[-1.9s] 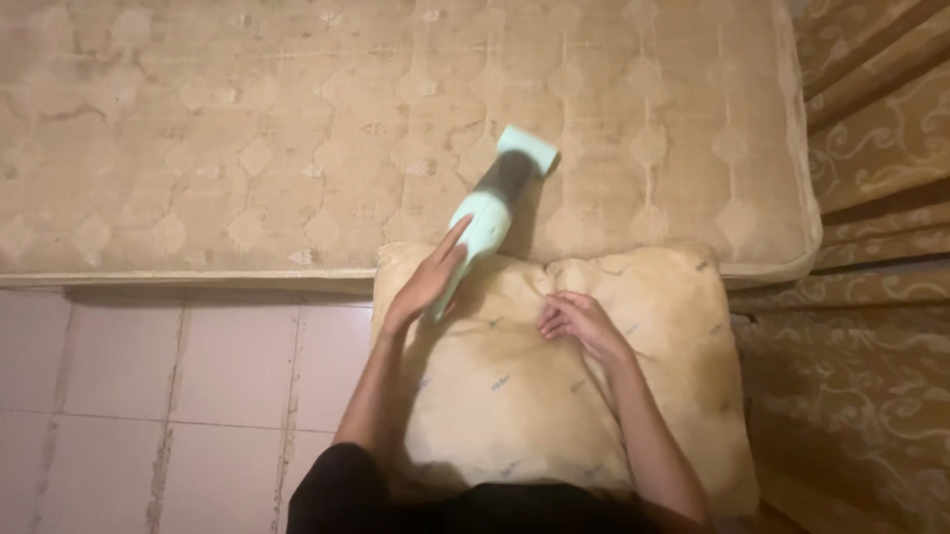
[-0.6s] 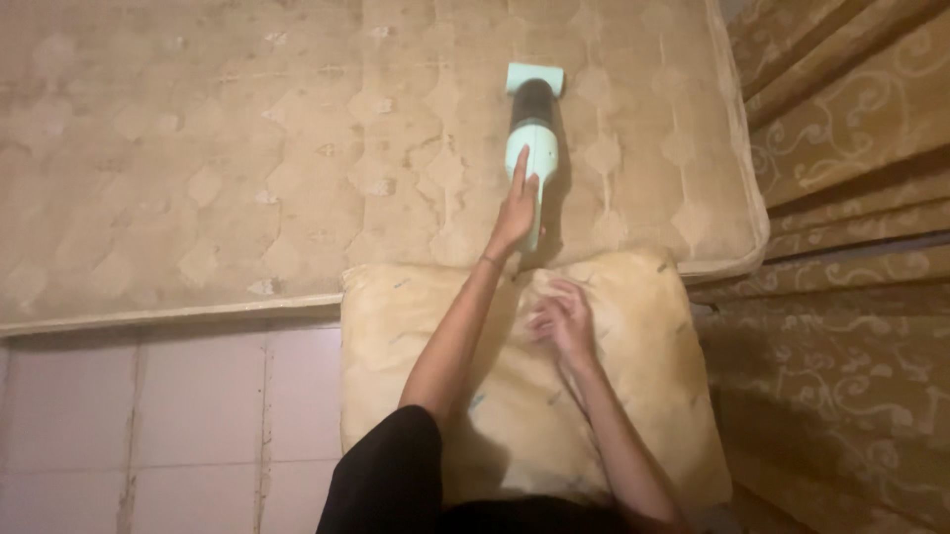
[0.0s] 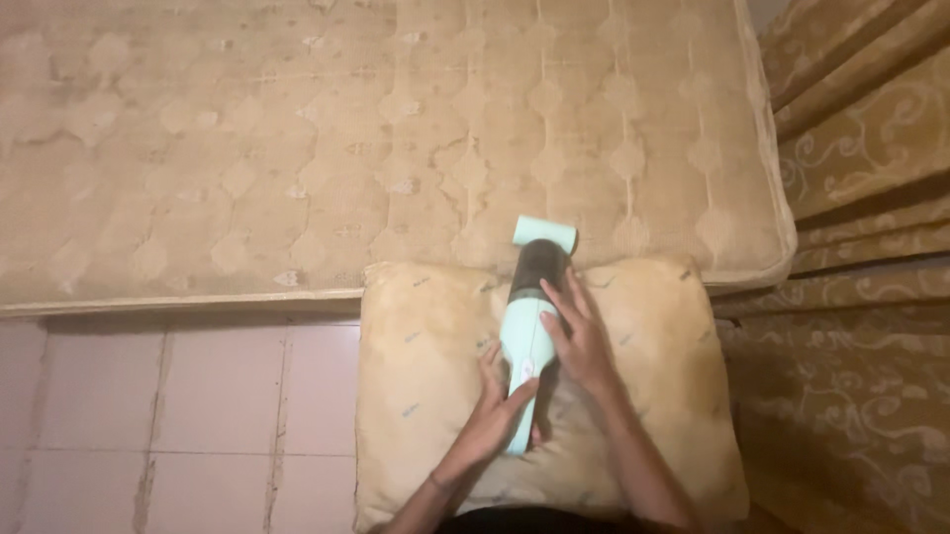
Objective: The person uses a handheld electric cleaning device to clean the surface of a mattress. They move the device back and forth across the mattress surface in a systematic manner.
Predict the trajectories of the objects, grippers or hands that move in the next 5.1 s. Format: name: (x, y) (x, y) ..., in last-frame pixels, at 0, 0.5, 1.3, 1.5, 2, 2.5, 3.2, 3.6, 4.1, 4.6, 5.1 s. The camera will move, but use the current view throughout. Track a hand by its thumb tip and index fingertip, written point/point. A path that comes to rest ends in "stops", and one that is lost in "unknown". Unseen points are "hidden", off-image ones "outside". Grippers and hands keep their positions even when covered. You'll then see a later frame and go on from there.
mint green handheld vacuum cleaner: (531, 319) (548, 230) (527, 207) (509, 261) (524, 238) (595, 103) (520, 232) (514, 242) (586, 175) (506, 258) (565, 237)
left hand: (526, 380)/(494, 351) (546, 271)/(554, 293) (513, 243)/(518, 263) (494, 308)/(492, 325) (483, 353)/(508, 298) (595, 138)/(595, 150) (483, 269)/(482, 288) (479, 273)/(479, 300) (566, 205)/(565, 233) (461, 284)/(460, 312) (530, 258)/(525, 284)
right hand: (542, 316)/(543, 284) (585, 256)/(592, 241) (585, 267)/(592, 257) (582, 275)/(587, 262) (578, 275)/(583, 267) (571, 276)/(572, 272) (570, 277)/(571, 277) (564, 273)/(566, 276) (568, 275)/(569, 277) (567, 277)/(569, 280) (625, 293)/(650, 288)

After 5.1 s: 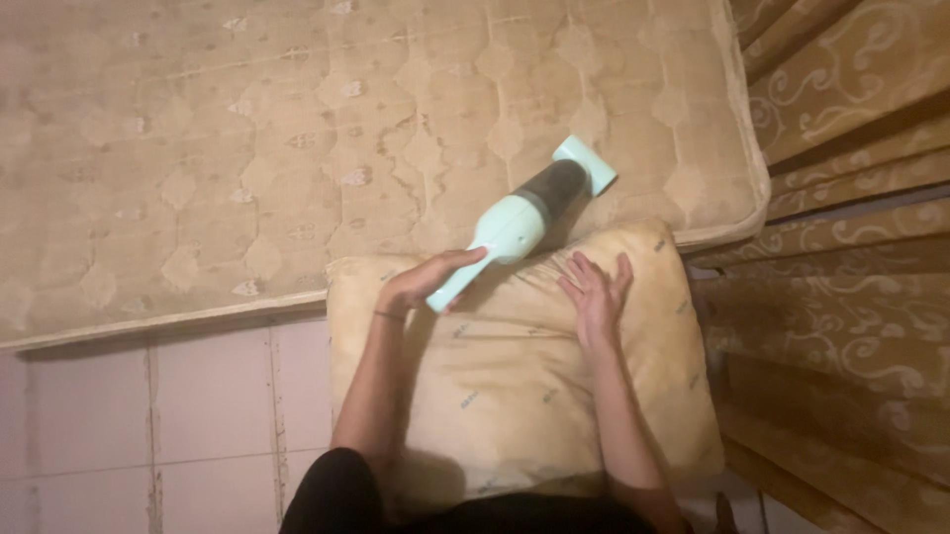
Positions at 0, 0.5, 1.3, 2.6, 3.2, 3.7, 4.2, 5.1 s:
mint green handheld vacuum cleaner: (520, 220) (514, 240) (573, 220) (560, 231) (528, 243) (535, 236) (517, 246) (481, 248)
left hand: (484, 248)/(484, 273) (470, 270)/(473, 295) (543, 250)/(541, 278) (531, 273)/(535, 302) (501, 292)/(508, 311) (503, 286)/(513, 306) (482, 295)/(495, 316) (433, 296)/(445, 314)
right hand: (593, 267)/(621, 257) (638, 254)/(705, 239) (649, 223)/(648, 224) (655, 233)/(658, 228) stops

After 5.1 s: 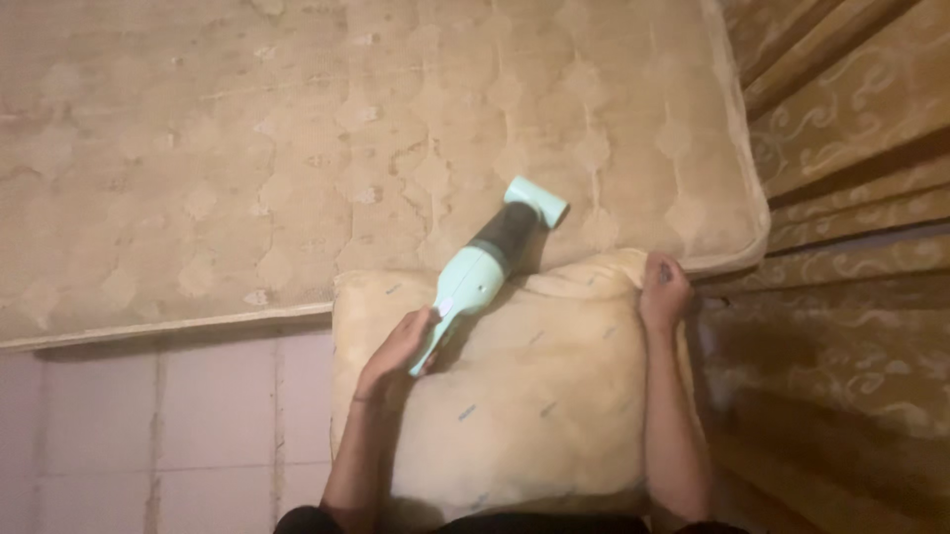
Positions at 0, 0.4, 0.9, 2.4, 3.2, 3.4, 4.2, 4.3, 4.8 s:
mint green handheld vacuum cleaner: (481, 267) (545, 204) (478, 262) (477, 254) (505, 226) (469, 259) (487, 244) (464, 265) (477, 269)
left hand: (432, 311)/(444, 330) (511, 249)/(518, 264) (431, 308)/(444, 319) (430, 297)/(450, 294) (469, 273)/(483, 281) (428, 300)/(444, 319) (448, 285)/(459, 292) (413, 305)/(425, 321) (428, 305)/(442, 309)

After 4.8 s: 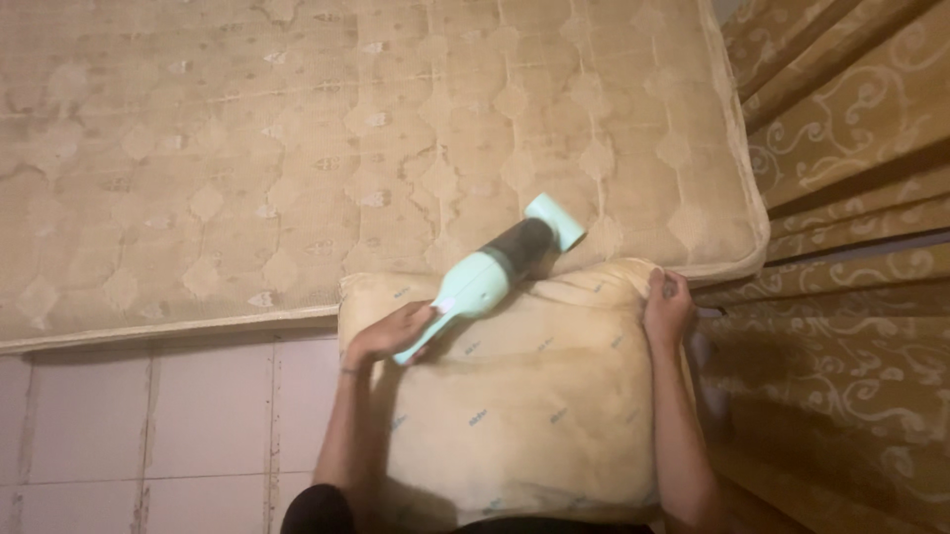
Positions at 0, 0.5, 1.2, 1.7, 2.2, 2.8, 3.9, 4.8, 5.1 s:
mint green handheld vacuum cleaner: (485, 274) (512, 264) (491, 275) (523, 282) (517, 214) (507, 269) (527, 235) (551, 280) (547, 183)
left hand: (437, 309)/(450, 314) (466, 294)/(478, 314) (477, 322)/(494, 335) (540, 325)/(565, 342) (515, 283)/(524, 271) (484, 288)/(490, 283) stops
right hand: (656, 271)/(663, 274) (658, 275)/(663, 278) (562, 326)/(569, 309) (538, 381)/(561, 338) (535, 278)/(555, 250) (520, 318)/(507, 329) (533, 277)/(525, 302) (562, 324)/(543, 342) (555, 213)/(544, 238)

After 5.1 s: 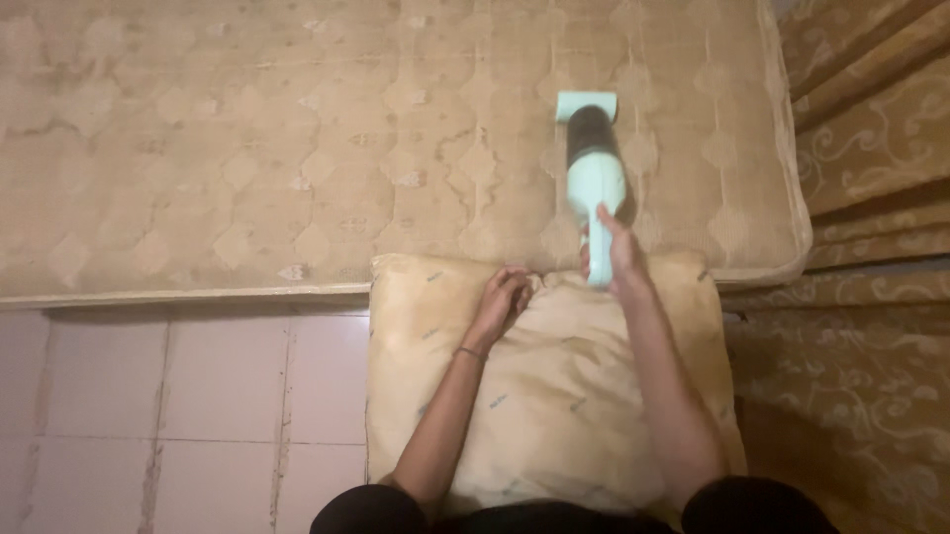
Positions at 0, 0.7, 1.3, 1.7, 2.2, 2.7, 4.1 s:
mint green handheld vacuum cleaner: (595, 174) (605, 291) (612, 206) (615, 286) (625, 132) (635, 248) (575, 271)
left hand: (522, 277)/(526, 272) (523, 277)/(527, 272) (523, 277)/(527, 271) (523, 277)/(527, 272) (522, 275)/(525, 271) (523, 276)/(526, 270) (548, 313)/(542, 274)
right hand: (601, 205)/(586, 231) (616, 339)/(594, 358) (617, 246)/(599, 266) (618, 332)/(598, 350) (633, 156)/(616, 187) (624, 320)/(669, 283) (616, 344)/(620, 285)

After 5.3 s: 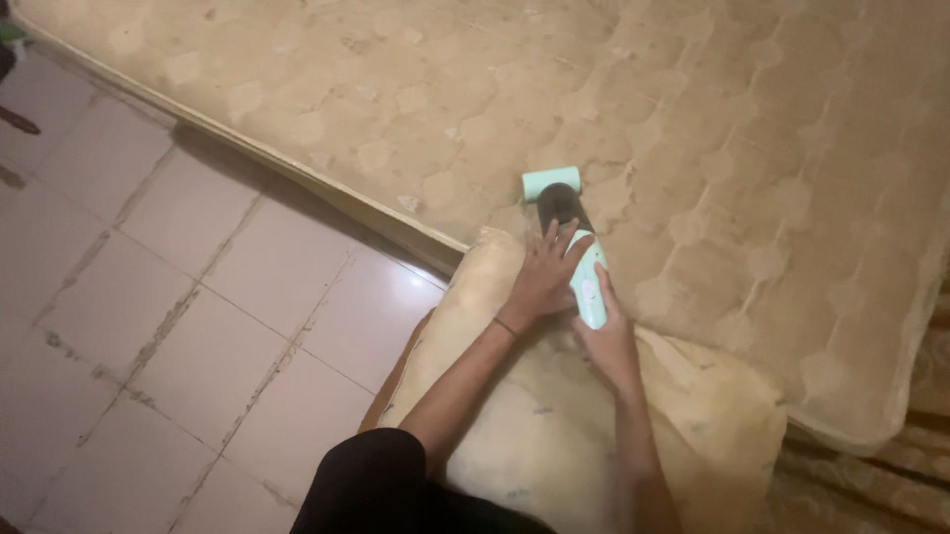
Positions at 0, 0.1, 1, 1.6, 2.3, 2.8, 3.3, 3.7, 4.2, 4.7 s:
mint green handheld vacuum cleaner: (576, 245) (568, 257) (562, 279) (507, 199) (460, 176) (440, 196) (423, 212) (412, 223) (419, 223) (431, 216)
left hand: (581, 289)/(588, 234) (571, 296)/(575, 237) (579, 319)/(570, 261) (503, 283)/(500, 250) (466, 253)/(436, 207) (435, 266)/(426, 213) (394, 259)/(405, 227) (379, 266)/(399, 235) (381, 266)/(399, 238) (401, 252)/(414, 223)
right hand: (579, 326)/(600, 267) (550, 319)/(585, 264) (580, 367)/(599, 319) (510, 269)/(537, 230) (475, 238)/(471, 214) (460, 272)/(447, 268) (539, 258)/(519, 257) stops

